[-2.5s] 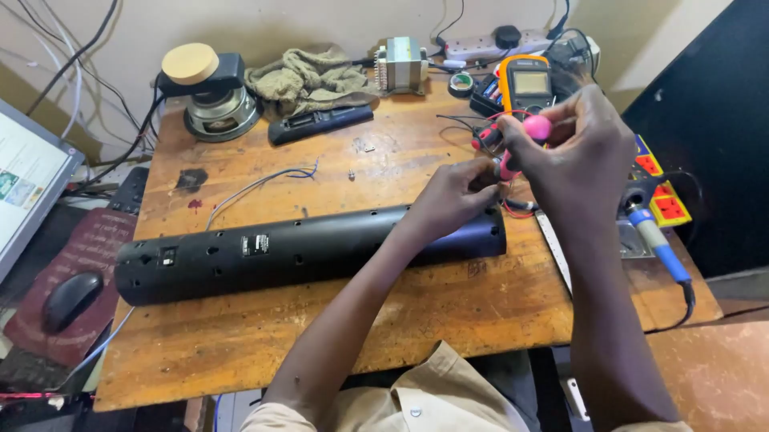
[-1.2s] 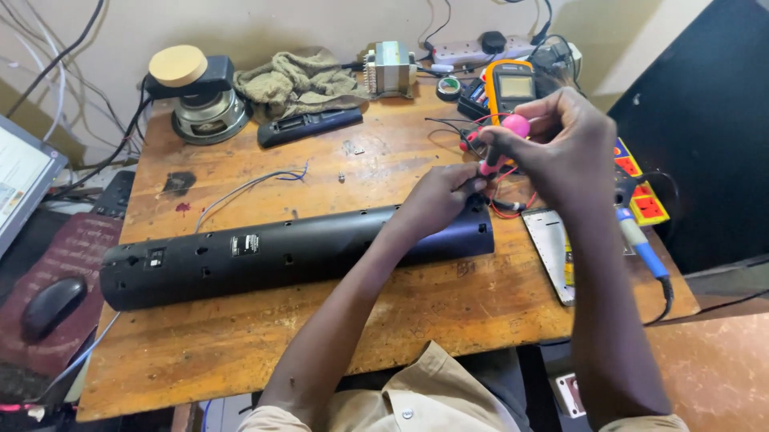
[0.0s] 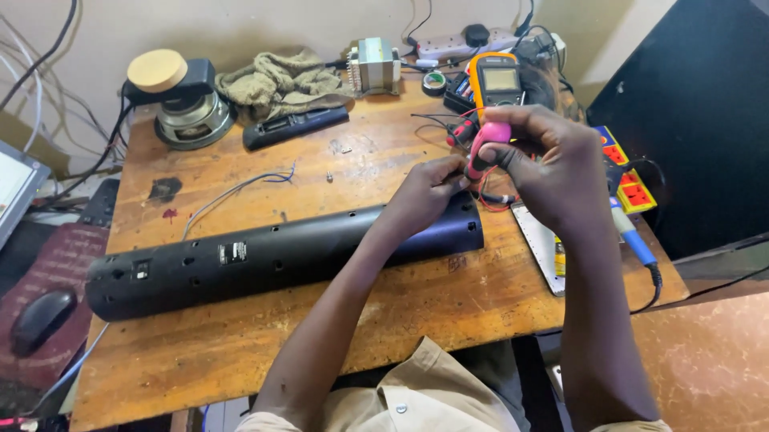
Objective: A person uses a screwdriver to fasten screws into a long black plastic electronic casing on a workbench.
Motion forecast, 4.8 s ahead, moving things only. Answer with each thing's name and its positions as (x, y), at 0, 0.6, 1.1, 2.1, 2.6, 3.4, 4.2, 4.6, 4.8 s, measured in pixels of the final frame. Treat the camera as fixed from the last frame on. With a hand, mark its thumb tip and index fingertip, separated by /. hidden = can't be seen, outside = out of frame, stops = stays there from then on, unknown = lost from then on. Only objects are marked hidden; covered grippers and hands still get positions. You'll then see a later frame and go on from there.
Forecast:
pink and black screwdriver: (483, 154) (485, 159) (486, 161) (485, 154) (475, 153) (534, 155) (492, 158) (489, 165) (491, 178)
left hand: (471, 182)/(477, 181) (471, 184)/(475, 186) (471, 185)/(477, 187) (468, 190)/(479, 187) (474, 188)/(477, 180) (485, 206)/(486, 182) (452, 232)/(467, 170) (479, 200)/(477, 168) (470, 203)/(479, 191)
right hand: (478, 151)/(488, 112) (470, 154)/(482, 117) (478, 155)/(499, 115) (466, 142)/(494, 132) (481, 155)/(471, 112) (531, 139)/(563, 106) (468, 153)/(513, 129) (456, 149)/(489, 141) (479, 165)/(484, 132)

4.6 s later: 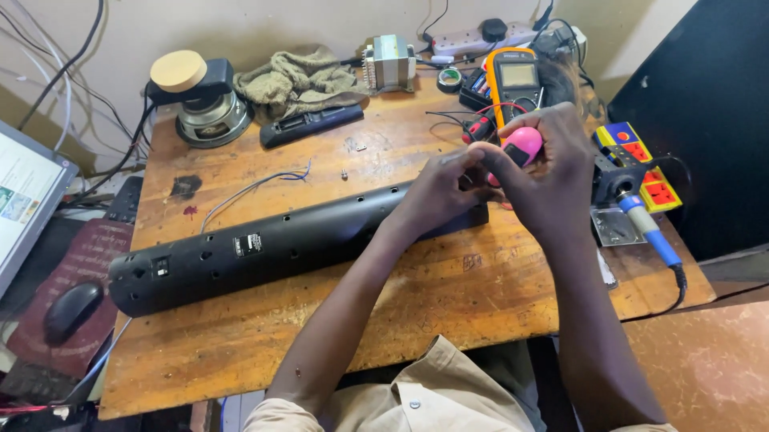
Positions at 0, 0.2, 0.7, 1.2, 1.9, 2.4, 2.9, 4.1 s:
pink and black screwdriver: (509, 160) (512, 173) (513, 180) (500, 184) (501, 180) (507, 175) stops
left hand: (497, 196)/(496, 163) (488, 199)/(498, 187) (501, 217)/(489, 191) (493, 211)/(491, 202) (494, 215)/(491, 199) (484, 205)/(492, 198) (486, 206)/(499, 194) (494, 208)/(495, 200)
right hand: (476, 143)/(510, 136) (500, 159)/(506, 126) (493, 162)/(533, 164) (500, 178)/(517, 151) (486, 163)/(530, 152) (490, 161)/(538, 158) (494, 166)/(542, 162) (519, 178)/(522, 135)

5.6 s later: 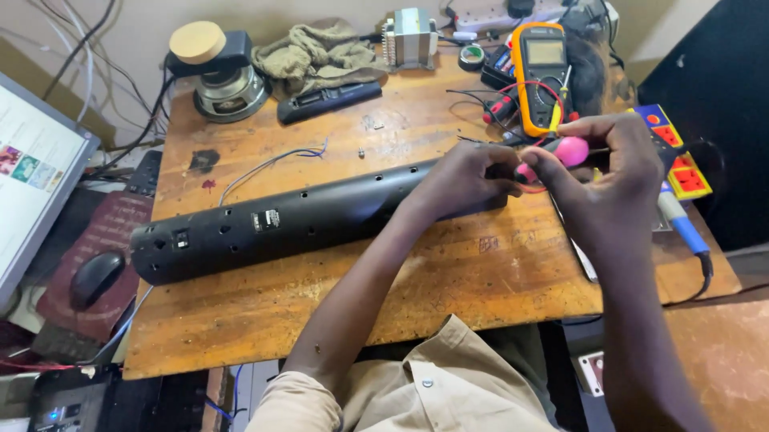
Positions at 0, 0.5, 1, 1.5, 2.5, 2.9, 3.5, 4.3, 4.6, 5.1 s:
left hand: (520, 193)/(520, 178) (511, 188)/(522, 175) (504, 185)/(500, 182) (505, 186)/(514, 178) (509, 187)/(524, 174) (507, 187)/(515, 182) (513, 189)/(513, 182) (514, 185)/(517, 181) (507, 185)/(522, 178) (496, 184)/(523, 175)
right hand: (528, 149)/(570, 139) (528, 145)/(578, 136) (519, 159)/(564, 128) (515, 149)/(563, 134) (515, 171)/(538, 133) (520, 170)/(549, 135) (519, 165)/(566, 136) (525, 164)/(550, 126) (534, 167)/(563, 133) (526, 166)/(548, 134)

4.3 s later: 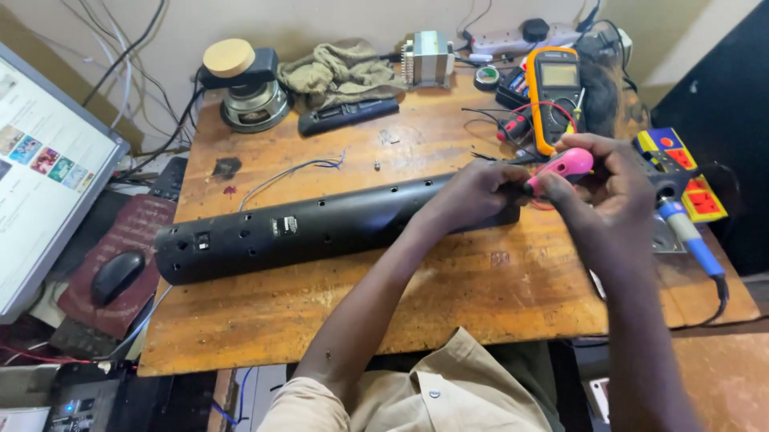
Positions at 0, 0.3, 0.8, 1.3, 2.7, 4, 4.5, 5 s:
left hand: (527, 198)/(530, 195) (521, 198)/(535, 192) (510, 198)/(536, 189) (518, 200)/(534, 190) (526, 202)/(532, 196) (520, 202)/(524, 201) (521, 200)/(530, 198) (527, 207)/(533, 194)
right hand: (540, 177)/(564, 142) (548, 181)/(576, 149) (540, 179)/(562, 150) (552, 178)/(567, 147) (544, 182)/(556, 149) (532, 178)/(557, 152) (531, 160)/(580, 159) (575, 144)/(587, 130)

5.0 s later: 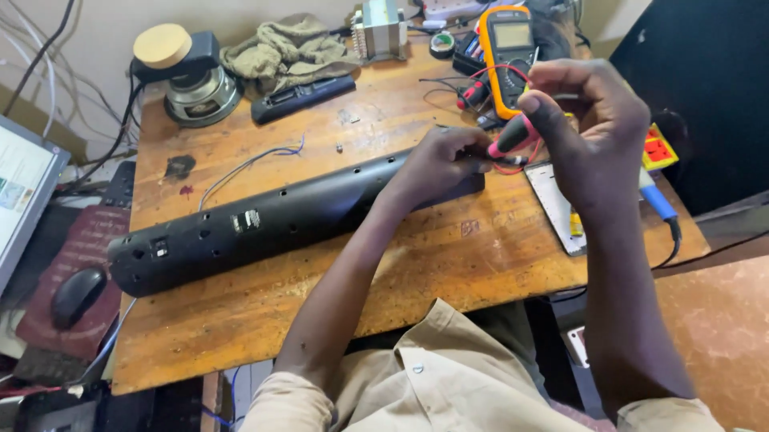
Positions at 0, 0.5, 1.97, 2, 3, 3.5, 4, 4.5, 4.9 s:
pink and black screwdriver: (512, 134) (435, 137) (473, 71) (466, 74) (375, 95) (359, 88) (366, 89) (374, 91) (388, 100)
long black plastic casing: (298, 222) (305, 224) (298, 215) (300, 213) (290, 219) (302, 207) stops
left hand: (489, 169)/(493, 155) (485, 149)/(489, 121) (400, 191)/(382, 154) (403, 193)/(384, 154) (393, 152)/(389, 139) (393, 142)/(395, 140) (371, 143)/(375, 136) (378, 137)/(384, 135) (388, 141)/(378, 133)
right hand: (523, 95)/(535, 79) (453, 147)/(449, 114) (457, 85)/(473, 60) (452, 88)/(469, 65) (351, 114)/(391, 89) (346, 76)/(343, 37) (340, 105)/(371, 77) (383, 99)/(373, 81) (356, 118)/(380, 95)

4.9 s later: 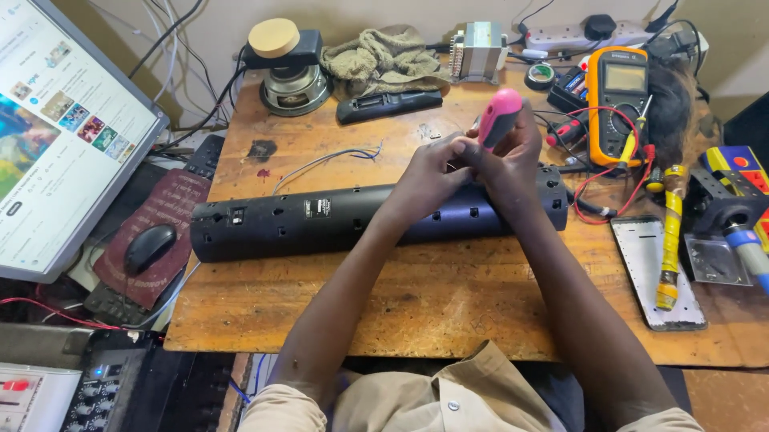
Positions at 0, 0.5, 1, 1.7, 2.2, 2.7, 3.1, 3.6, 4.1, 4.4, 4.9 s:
pink and black screwdriver: (494, 127) (484, 117) (489, 123) (488, 124) (483, 115) (480, 88) (457, 51) (459, 37) (453, 49) (464, 44) (466, 29)
long black plastic casing: (379, 217) (379, 217) (379, 217) (379, 217) (381, 213) (376, 183) (373, 148) stops
left hand: (482, 167)/(475, 158) (473, 168)/(477, 165) (475, 165)/(474, 155) (487, 171)/(467, 165) (484, 231)/(483, 154) (463, 201)/(457, 153) (478, 115)/(472, 94) (476, 97)/(451, 84) (464, 104)/(468, 60) (471, 106)/(453, 98) (472, 96)/(469, 85)
right hand: (456, 139)/(486, 120) (487, 139)/(478, 103) (468, 139)/(498, 115) (447, 106)/(478, 97) (481, 116)/(470, 77) (474, 88)/(471, 53) (454, 45)/(447, 12) (440, 38)/outside (434, 47)/(458, 15) (439, 33)/(485, 6) (452, 24)/outside

